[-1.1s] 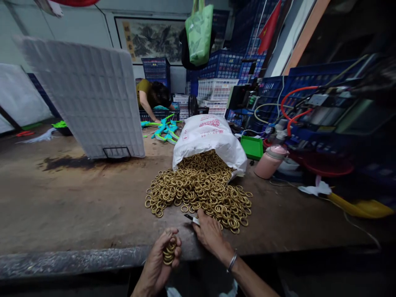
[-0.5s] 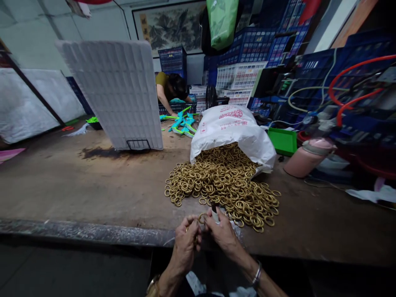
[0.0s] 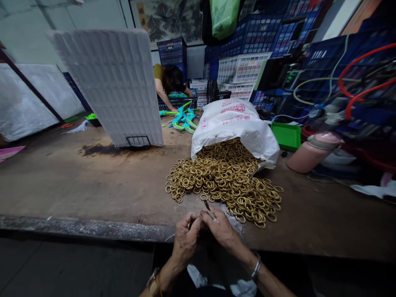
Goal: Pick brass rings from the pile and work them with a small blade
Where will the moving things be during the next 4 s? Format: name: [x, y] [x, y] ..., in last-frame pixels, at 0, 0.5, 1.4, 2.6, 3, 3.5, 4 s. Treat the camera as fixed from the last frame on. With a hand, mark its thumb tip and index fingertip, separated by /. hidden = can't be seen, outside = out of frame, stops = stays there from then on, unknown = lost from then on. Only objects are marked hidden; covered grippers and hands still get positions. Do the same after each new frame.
small blade with white handle: [210, 210] [210, 209] [203, 222] [201, 197] [203, 200] [211, 219] [213, 211]
brass ring: [199, 217] [201, 219] [191, 226] hidden hidden hidden hidden
brass ring: hidden hidden hidden hidden [203, 206] [202, 221] [204, 221]
left hand: [202, 217]/[202, 225] [200, 217]/[201, 224] [201, 221]/[199, 226] [194, 220]/[197, 219] [192, 217]/[193, 226] [200, 217]/[200, 226] [201, 220]/[201, 229]
right hand: [202, 212]/[202, 219] [202, 212]/[203, 225] [213, 228]/[205, 226] [207, 199]/[206, 195] [209, 204]/[205, 201] [204, 217]/[204, 221] [208, 214]/[207, 221]

